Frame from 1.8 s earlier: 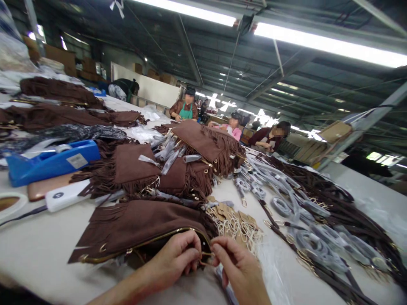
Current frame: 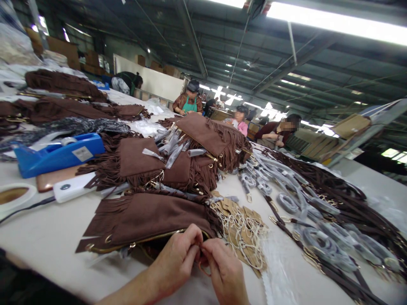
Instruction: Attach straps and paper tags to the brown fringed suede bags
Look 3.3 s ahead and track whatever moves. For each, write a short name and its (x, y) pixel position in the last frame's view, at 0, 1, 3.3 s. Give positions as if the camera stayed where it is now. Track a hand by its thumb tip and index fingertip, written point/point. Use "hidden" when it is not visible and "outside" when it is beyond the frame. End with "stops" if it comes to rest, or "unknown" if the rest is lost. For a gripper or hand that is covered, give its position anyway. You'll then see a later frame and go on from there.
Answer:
brown fringed suede bag: (149, 222) (149, 222) (159, 226)
left hand: (197, 249)/(201, 253) (197, 245)/(202, 247) (110, 247)/(131, 230)
right hand: (207, 250)/(198, 257) (209, 250)/(200, 255) (136, 272)/(130, 259)

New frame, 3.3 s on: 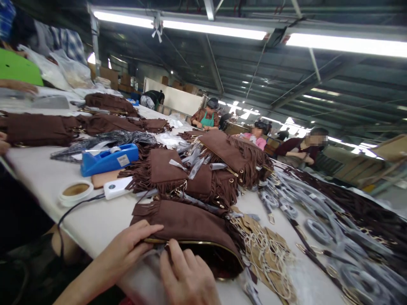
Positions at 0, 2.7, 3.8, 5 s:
brown fringed suede bag: (186, 230) (175, 221) stops
brown paper tag with string: hidden (285, 216) (322, 235) (266, 266)
left hand: (148, 241)/(163, 230) (272, 249)/(283, 221) (274, 249)/(267, 253) (252, 253)/(261, 261)
right hand: (172, 267)/(165, 255) (292, 208)/(286, 212) (320, 227)/(316, 229) (261, 255)/(263, 267)

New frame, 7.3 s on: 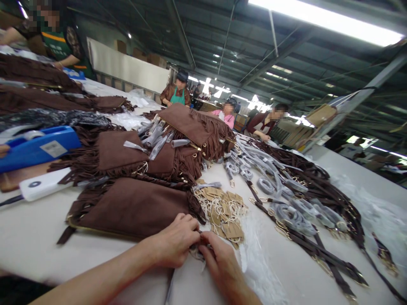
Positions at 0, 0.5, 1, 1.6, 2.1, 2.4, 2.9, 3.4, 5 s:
brown fringed suede bag: (135, 208) (133, 206) (130, 205) (129, 202) (128, 203) (130, 205) (130, 204) (132, 204) (127, 205)
brown paper tag with string: hidden (208, 235) hidden hidden (200, 252) (199, 253) hidden hidden (208, 235)
left hand: (186, 251)/(193, 250) (190, 243)/(190, 245) (194, 231)/(196, 234) (191, 220)/(192, 223) (192, 221)/(192, 227) (192, 224)/(192, 230) (191, 226)/(193, 230) (189, 225)/(192, 228) (189, 231)/(193, 234)
right hand: (204, 247)/(197, 244) (201, 256)/(194, 264) (205, 239)/(201, 241) (203, 222)/(204, 231) (205, 228)/(203, 233) (206, 229)/(207, 237) (198, 237)/(198, 244) (201, 240)/(193, 237) (210, 219)/(205, 219)

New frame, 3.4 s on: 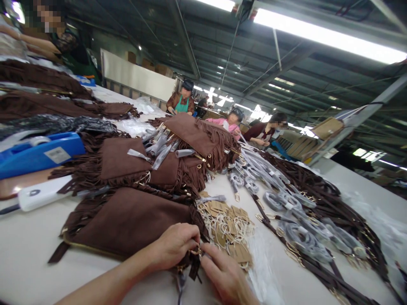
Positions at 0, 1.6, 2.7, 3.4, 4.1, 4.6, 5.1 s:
brown paper tag with string: hidden (214, 261) (208, 256) (221, 259) (219, 274) stops
left hand: (192, 245)/(195, 250) (192, 253)/(197, 258) (195, 258)/(199, 264) (194, 257)/(199, 263) (188, 258)/(193, 259) stops
right hand: (205, 264)/(196, 260) (217, 242)/(210, 241) (207, 240)/(206, 244) (211, 247)/(210, 255) (209, 254)/(210, 266) (205, 255)/(209, 268) (204, 255)/(205, 267)

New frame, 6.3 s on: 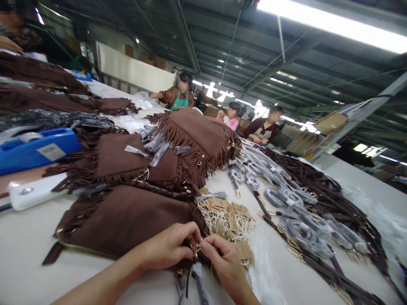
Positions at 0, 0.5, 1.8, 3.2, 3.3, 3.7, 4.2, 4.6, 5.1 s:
left hand: (189, 258)/(198, 252) (185, 258)/(199, 265) (182, 260)/(194, 260) (185, 254)/(188, 261) (183, 253)/(189, 262) (190, 265)/(192, 264) (191, 244)/(194, 251) (191, 226)/(191, 230) (193, 230)/(192, 230)
right hand: (201, 242)/(201, 254) (202, 246)/(199, 252) (205, 259)/(203, 269) (196, 264)/(194, 273) (197, 262)/(194, 271) (202, 259)/(200, 271) (205, 263)/(197, 254) (207, 242)/(197, 237) (197, 232)/(198, 243)

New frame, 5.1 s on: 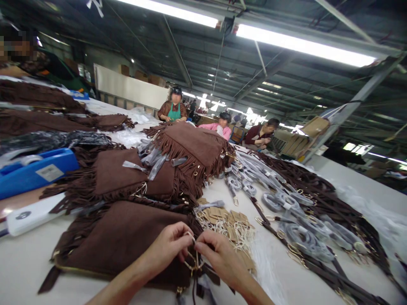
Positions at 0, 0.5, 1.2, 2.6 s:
brown paper tag with string: hidden hidden (216, 268) (196, 279)
left hand: (193, 243)/(192, 242) (197, 250)/(196, 253) (189, 243)/(188, 239) (197, 265)/(205, 254)
right hand: (197, 244)/(198, 256) (201, 245)/(203, 257) (214, 241)/(207, 243) (205, 264)/(198, 267)

